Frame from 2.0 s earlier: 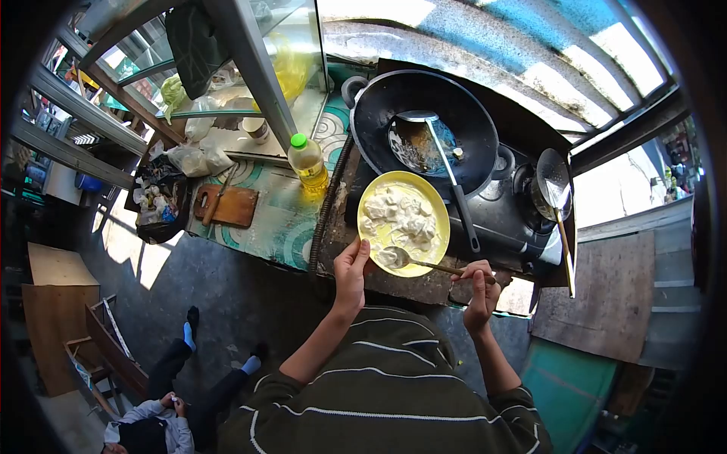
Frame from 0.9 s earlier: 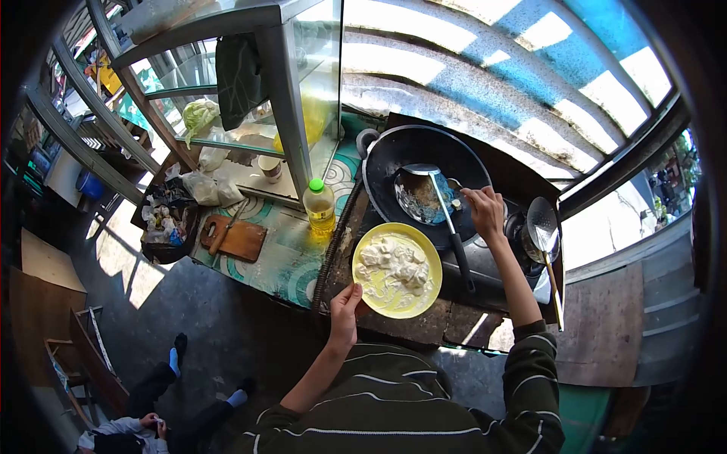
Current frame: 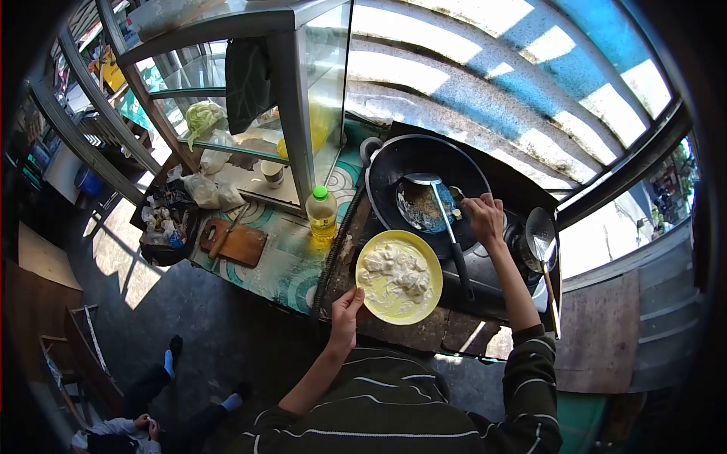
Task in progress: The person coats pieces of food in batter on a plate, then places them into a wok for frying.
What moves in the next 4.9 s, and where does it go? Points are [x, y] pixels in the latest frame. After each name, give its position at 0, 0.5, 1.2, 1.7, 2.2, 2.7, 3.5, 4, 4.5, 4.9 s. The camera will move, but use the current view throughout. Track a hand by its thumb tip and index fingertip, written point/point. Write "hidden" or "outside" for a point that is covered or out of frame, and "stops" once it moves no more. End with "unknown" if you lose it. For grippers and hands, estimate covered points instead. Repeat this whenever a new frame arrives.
yellow plate of battered food: [399, 277] [397, 278] [393, 279] [392, 279] [390, 279] [404, 268] [409, 270] [416, 283] [408, 281] [409, 282]
long metal spoon: [465, 197] [462, 199] [460, 202] [462, 200] [486, 186] [422, 275] [417, 288] [420, 295] [438, 301] [439, 309]
left hand: [360, 289]/[370, 288] [358, 290]/[369, 289] [355, 292]/[367, 289] [354, 292]/[366, 289] [352, 291]/[364, 289] [364, 282]/[375, 280] [369, 285]/[380, 281] [375, 290]/[386, 290] [369, 291]/[379, 291] [369, 290]/[380, 290]
right hand: [470, 207]/[466, 204] [471, 210]/[463, 205] [469, 212]/[462, 208] [470, 210]/[465, 205] [501, 193]/[496, 190] [459, 289]/[454, 286] [434, 318]/[433, 311] [443, 323]/[441, 315] [461, 324]/[458, 317] [464, 324]/[458, 320]

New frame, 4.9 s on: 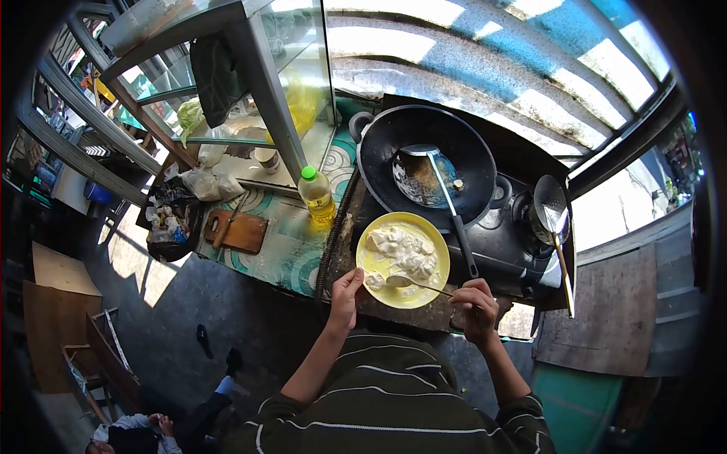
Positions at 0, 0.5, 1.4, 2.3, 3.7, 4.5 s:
yellow plate of battered food: [402, 260] [393, 243] [386, 235] [382, 238] [409, 246] [407, 242]
long metal spoon: [431, 288] [430, 268] [406, 258] [415, 275] [445, 293] [435, 283]
left hand: [360, 270]/[372, 269] [357, 270]/[368, 266] [345, 267]/[356, 262] [337, 266]/[350, 260] [368, 267]/[379, 260] [362, 268]/[376, 264]
right hand: [458, 305]/[452, 300] [448, 299]/[447, 296] [427, 294]/[426, 292] [456, 295]/[450, 293] [491, 298]/[480, 305] [467, 314]/[466, 312]

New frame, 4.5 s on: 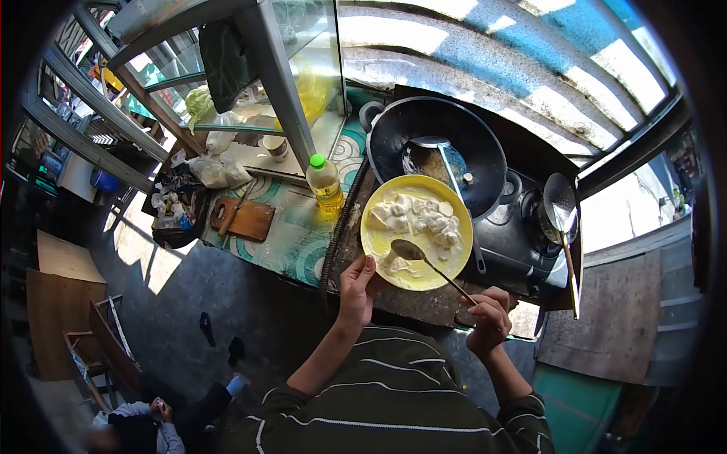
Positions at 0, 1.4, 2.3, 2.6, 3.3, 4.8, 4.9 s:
yellow plate of battered food: [416, 233] [415, 237] [430, 267] [428, 290] [422, 299] [405, 271] [403, 269]
left hand: [369, 257]/[383, 254] [370, 258]/[382, 251] [387, 266]/[397, 259] [390, 279]/[400, 275] [378, 288]/[390, 294] [365, 273]/[376, 270] [363, 274]/[374, 271]
right hand: [475, 308]/[473, 307] [505, 285]/[492, 285] [501, 274]/[484, 273] [483, 246]/[471, 259] [463, 268]/[456, 279] [480, 265]/[467, 278] [479, 267]/[465, 279]

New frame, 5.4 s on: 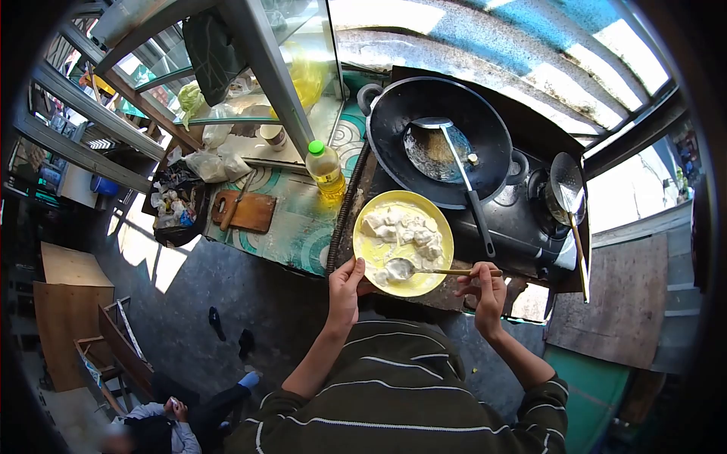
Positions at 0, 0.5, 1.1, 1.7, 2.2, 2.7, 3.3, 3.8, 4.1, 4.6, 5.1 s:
yellow plate of battered food: [403, 243] [406, 247] [407, 243] [422, 260] [413, 261] [409, 258] [403, 253] [409, 247] [411, 230] stops
long metal spoon: [436, 271] [442, 279] [431, 261] [432, 253] [435, 281] [451, 272] [440, 271] [430, 274] [424, 278] [432, 271] [446, 260]
left hand: [360, 259]/[373, 255] [367, 262]/[377, 255] [363, 259]/[376, 252] [376, 267]/[388, 264] [364, 267]/[377, 265] [360, 266]/[375, 266] [363, 265]/[376, 262] [362, 258]/[377, 257] [357, 251]/[374, 249] [360, 249]/[377, 246] [363, 249]/[377, 244]
right hand: [486, 266]/[472, 274] [482, 280]/[472, 287] [481, 264]/[466, 270] [484, 244]/[459, 248] [480, 262]/[461, 271] [503, 251]/[482, 263] [492, 253]/[476, 264] [475, 305]/[462, 291] [456, 320]/[452, 309] [473, 312]/[467, 302] [508, 259]/[489, 264]

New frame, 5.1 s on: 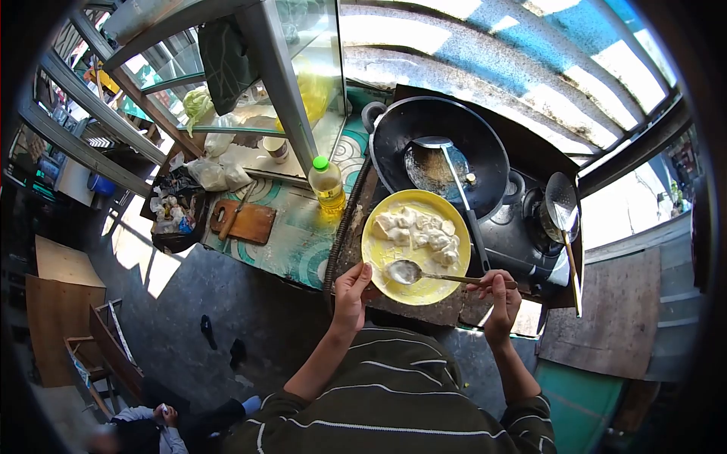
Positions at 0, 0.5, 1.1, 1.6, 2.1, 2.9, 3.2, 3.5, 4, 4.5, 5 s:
yellow plate of battered food: [416, 247] [416, 251] [419, 264] [407, 252] [410, 247] [382, 239] [372, 241] [375, 243] [377, 246] stops
long metal spoon: [446, 277] [457, 266] [442, 278] [436, 286] [432, 285] [454, 184] [446, 187] [448, 195] [450, 200] [460, 198] [467, 191]
left hand: [366, 265]/[380, 260] [367, 269]/[381, 263] [371, 269]/[385, 269] [368, 269]/[381, 265] [368, 264]/[380, 259] [341, 261]/[353, 255] [331, 265]/[343, 257] [333, 264]/[346, 260] [336, 265]/[348, 260] stops
right hand: [505, 276]/[487, 281] [510, 267]/[494, 268] [494, 280]/[476, 283] [488, 279]/[471, 288] [481, 297]/[469, 295] [471, 204]/[466, 196] [461, 211]/[458, 203] [462, 219]/[458, 213] [466, 219]/[462, 216] [484, 218]/[479, 212] [494, 212]/[488, 206]

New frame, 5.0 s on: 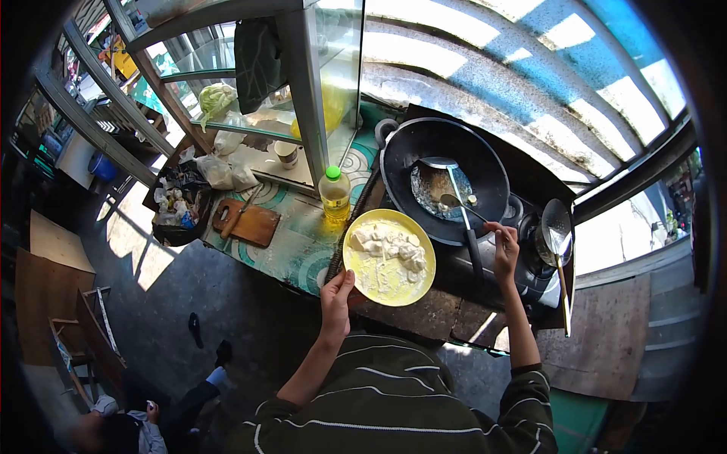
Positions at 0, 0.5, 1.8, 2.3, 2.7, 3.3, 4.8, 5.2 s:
yellow plate of battered food: [389, 258] [399, 244] [422, 242] [423, 243] [424, 247] [422, 248] [402, 256] [399, 254]
long metal spoon: [470, 211] [472, 214] [452, 260] [455, 256] [459, 265] [445, 289] [485, 183] [489, 176]
left hand: [350, 273]/[360, 266] [360, 258]/[371, 255] [383, 257]/[390, 247] [381, 257]/[390, 253] [383, 260]/[392, 255] [383, 261]/[393, 256] [362, 271]/[374, 268] [359, 269]/[370, 267]
right hand: [493, 233]/[489, 226] [507, 229]/[499, 227] [473, 297]/[472, 286] [493, 287]/[481, 280] [501, 285]/[485, 283] [490, 298]/[474, 301] [494, 196]/[490, 189] [502, 188]/[498, 182]

